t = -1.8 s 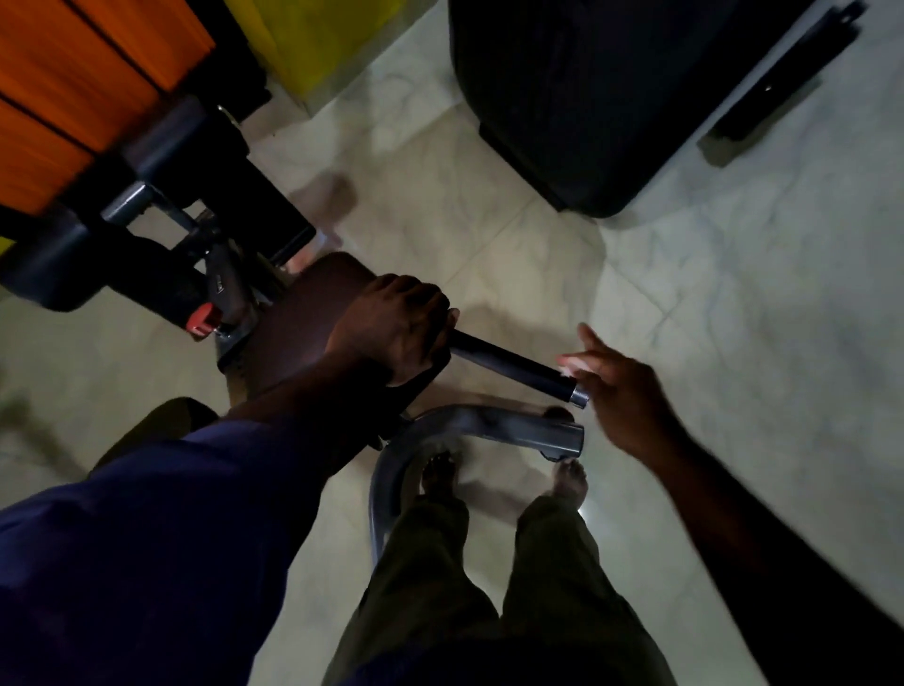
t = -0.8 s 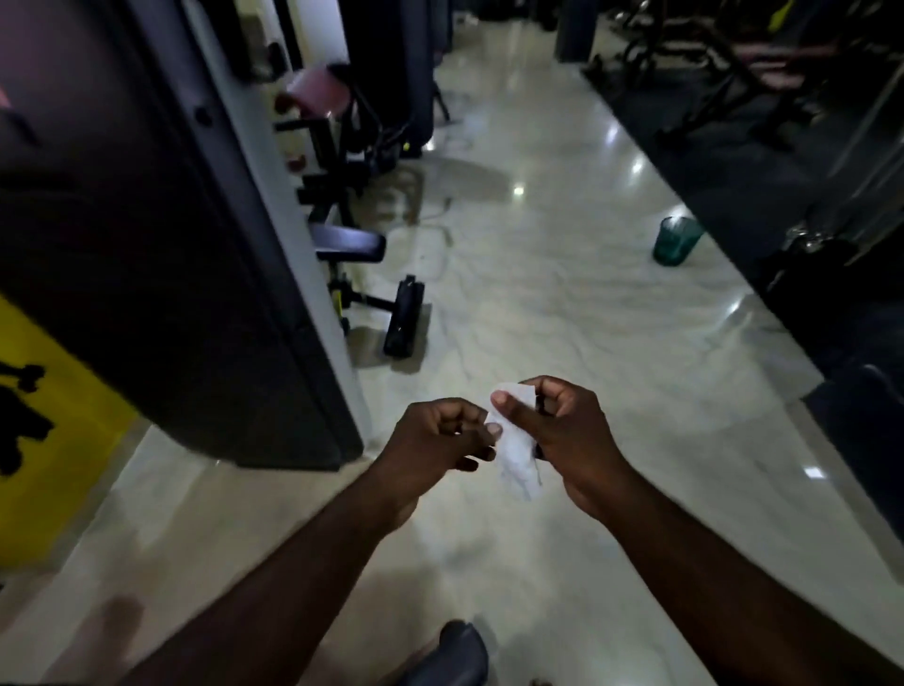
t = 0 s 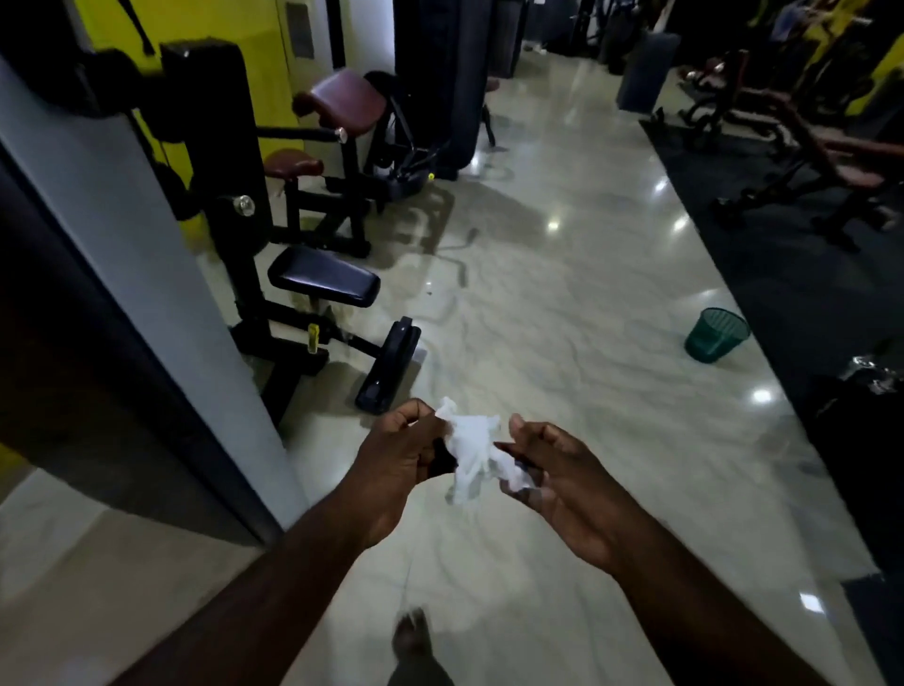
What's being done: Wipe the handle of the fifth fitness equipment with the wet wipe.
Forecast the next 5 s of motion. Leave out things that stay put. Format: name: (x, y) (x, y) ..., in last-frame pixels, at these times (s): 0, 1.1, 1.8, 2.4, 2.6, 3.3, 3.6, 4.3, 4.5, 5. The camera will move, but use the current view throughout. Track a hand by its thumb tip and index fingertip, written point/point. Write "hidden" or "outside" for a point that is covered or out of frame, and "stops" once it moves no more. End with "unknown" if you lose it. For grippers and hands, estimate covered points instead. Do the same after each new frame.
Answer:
white wet wipe: (473, 447) (326, 181) (144, 160) (158, 182) (128, 195) (122, 204) (152, 188) (132, 188) (113, 188) (111, 186)
left hand: (449, 420)/(433, 439) (334, 194)/(333, 184) (87, 180)/(90, 179) (87, 174)/(100, 185) (86, 174)/(99, 186) (88, 177)/(99, 187) (88, 171)/(99, 189) stops
right hand: (501, 437)/(510, 446) (324, 184)/(315, 187) (156, 162)/(148, 157) (174, 179)/(161, 189) (144, 192)/(130, 200) (125, 195)/(112, 206) (157, 194)/(145, 193) (131, 187)/(122, 194) (125, 186)/(125, 198) (101, 187)/(126, 192)

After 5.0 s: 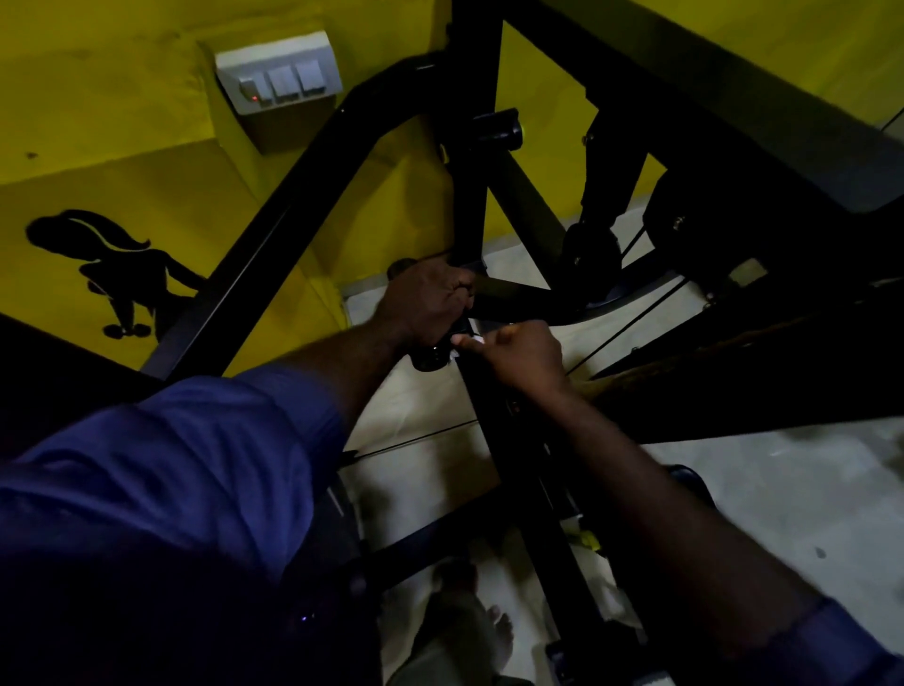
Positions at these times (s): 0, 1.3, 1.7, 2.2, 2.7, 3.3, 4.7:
white wet wipe: (472, 342) hidden hidden outside outside outside (512, 589)
left hand: (465, 287)/(462, 303) (501, 368)/(501, 349) (514, 461)/(495, 398) (550, 529)/(528, 448) (545, 519)/(519, 441) (552, 523)/(523, 444) (446, 616)/(486, 610)
right hand: (455, 339)/(486, 368) (579, 654)/(537, 584) (571, 632)/(522, 585) outside (655, 669)/(624, 646) (652, 645)/outside outside/(558, 649)

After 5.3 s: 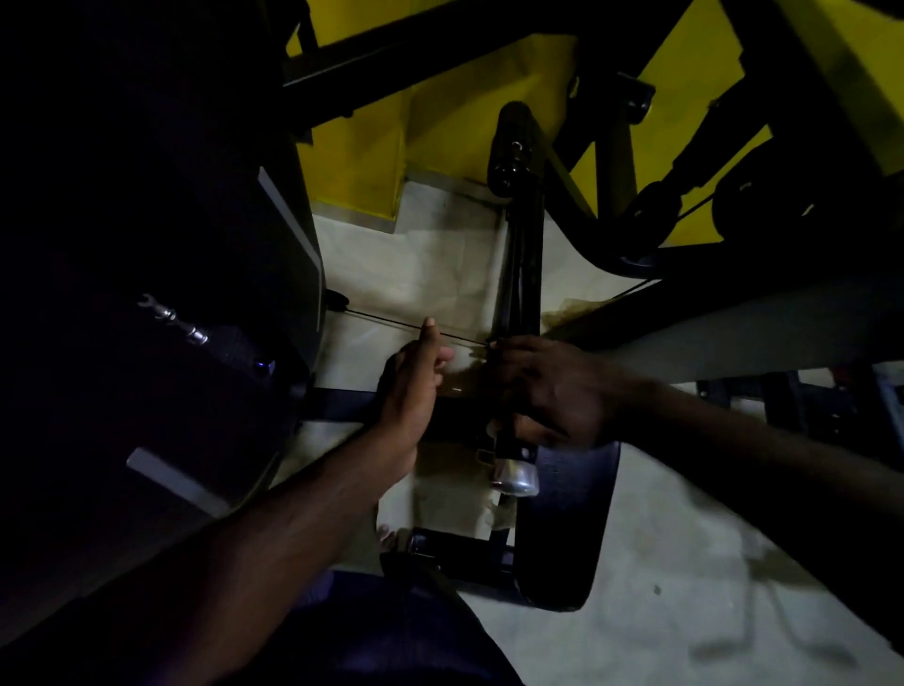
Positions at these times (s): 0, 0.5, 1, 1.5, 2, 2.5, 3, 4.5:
white wet wipe: hidden hidden (523, 215) (516, 211) (509, 232) (507, 276) (517, 294) (503, 467)
left hand: (426, 320)/(456, 351) (478, 230)/(477, 257) (524, 178)/(527, 157) (505, 195)/(530, 154) (487, 197)/(533, 156) (478, 200)/(533, 158) (482, 205)/(535, 156) (534, 363)/(562, 346)
right hand: (503, 402)/(496, 391) (519, 286)/(510, 285) (521, 259)/(539, 216) (533, 183)/(509, 198) (508, 206)/(501, 230) (554, 247)/(511, 280) (528, 266)/(544, 260) (472, 445)/(479, 470)

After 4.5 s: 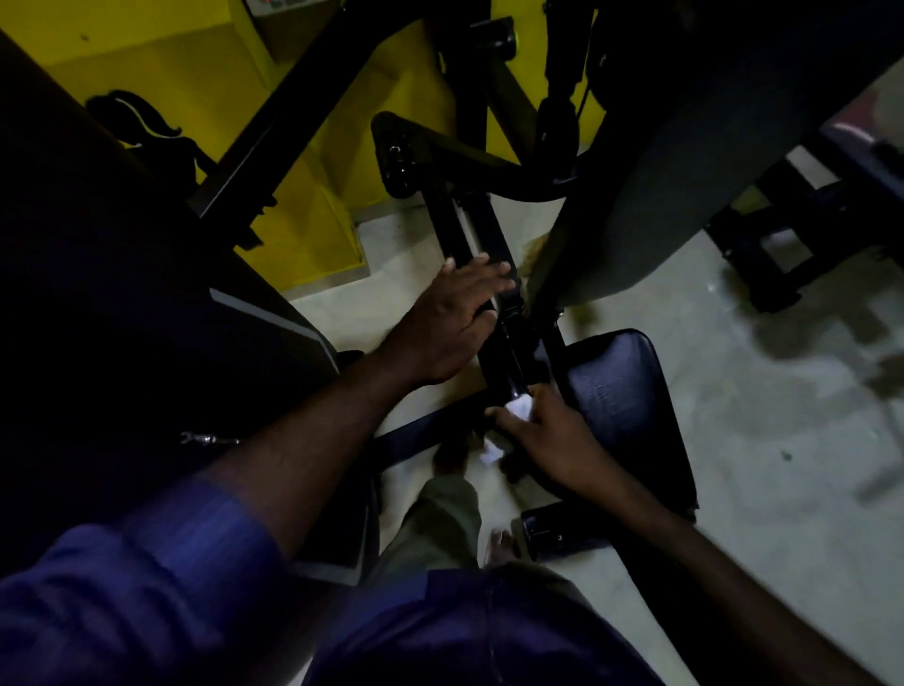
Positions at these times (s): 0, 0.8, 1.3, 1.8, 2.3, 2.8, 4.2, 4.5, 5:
white wet wipe: (513, 416) (510, 398) (508, 392) (510, 450) (542, 420) (509, 394) (534, 411) (526, 405) (541, 410)
left hand: (488, 316)/(510, 289) (532, 334)/(526, 329) (533, 335)/(540, 328) (526, 332)/(544, 331) (525, 337)/(541, 337) stops
right hand: (474, 411)/(496, 429) (558, 391)/(536, 384) (552, 386)/(564, 397) (532, 442)/(545, 433) (532, 436)/(576, 412) (489, 392)/(497, 407) (535, 395)/(504, 422) (576, 405)/(519, 397) (571, 421)/(508, 408)

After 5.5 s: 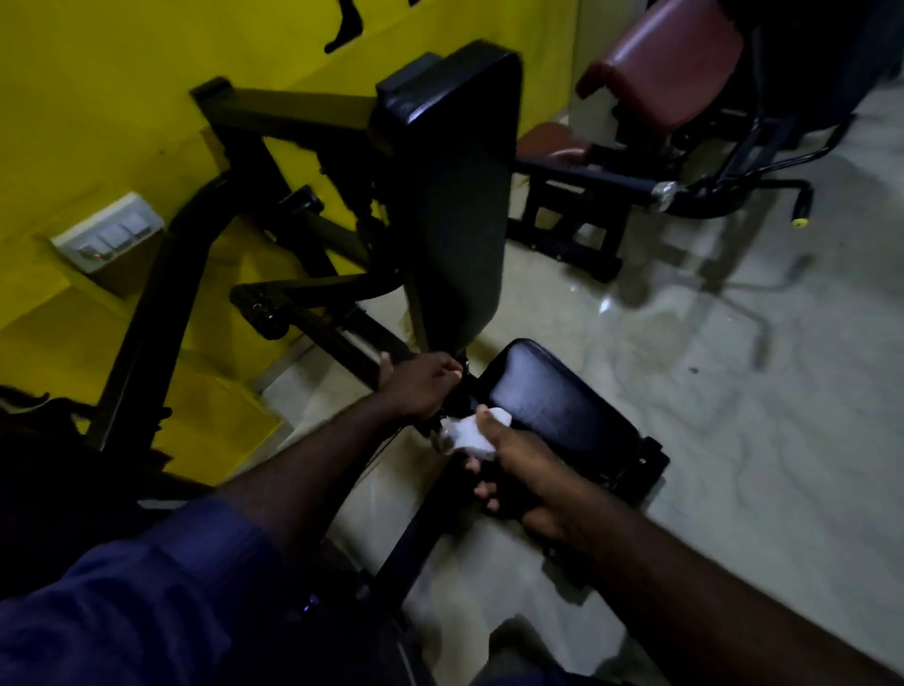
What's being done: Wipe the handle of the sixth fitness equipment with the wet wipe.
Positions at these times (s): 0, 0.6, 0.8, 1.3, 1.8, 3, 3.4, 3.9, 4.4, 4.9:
white wet wipe: (473, 433) outside outside outside (870, 109) (659, 116) (664, 150) (670, 191) (639, 196) (627, 183)
left hand: (475, 368)/(471, 373) outside outside outside (853, 97)/(841, 107) (691, 216)/(685, 214) (688, 242)/(685, 240) (693, 209)/(689, 208) (661, 199)/(646, 209) (656, 188)/(634, 207)
right hand: (495, 400)/(470, 436) outside outside outside (879, 89)/(887, 84) (663, 124)/(654, 118) (678, 210)/(663, 215) (654, 175)/(674, 188) (633, 189)/(645, 194) (618, 174)/(615, 174)

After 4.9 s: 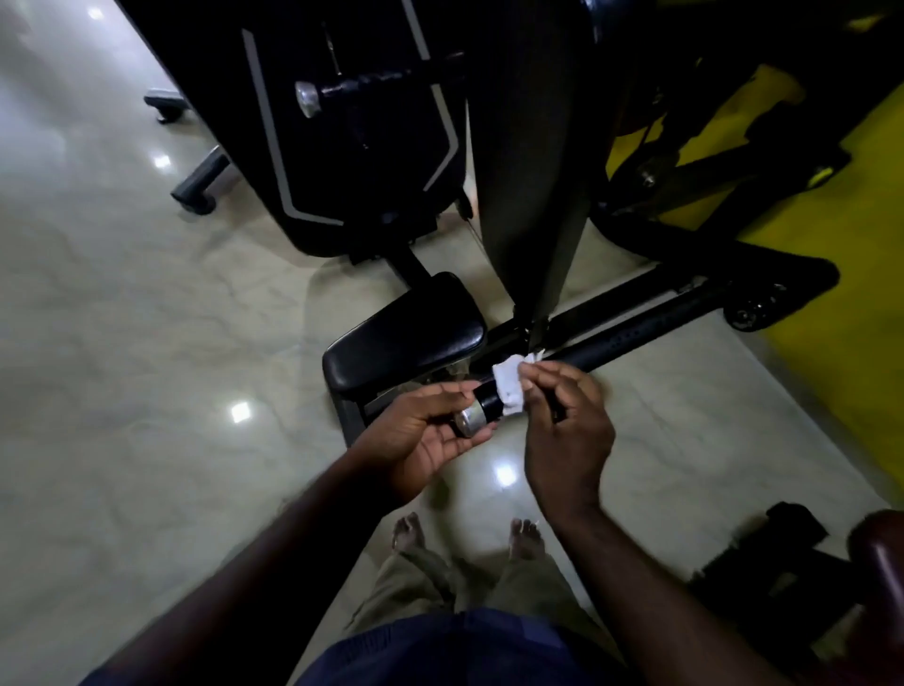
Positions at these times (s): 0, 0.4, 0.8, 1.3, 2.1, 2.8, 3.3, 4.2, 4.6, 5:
white wet wipe: (513, 382) (479, 385) (566, 339) (575, 338) (692, 288) (689, 300) (683, 289) hidden hidden hidden
left hand: (471, 399)/(482, 390) (474, 408)/(474, 388) (471, 414)/(478, 390) (496, 370)/(489, 385) (531, 371)/(533, 367) (527, 369)/(527, 367) (528, 372)/(530, 363) (536, 366)/(526, 362) (504, 363)/(505, 352) (454, 342)/(461, 330)
right hand: (539, 382)/(533, 366) (506, 415)/(491, 373) (571, 345)/(557, 328) (576, 369)/(559, 340) (695, 332)/(677, 301) (706, 322)/(703, 306) (723, 321)/(682, 312) (670, 285)/(688, 303) (634, 297)/(656, 324) (508, 394)/(504, 389)

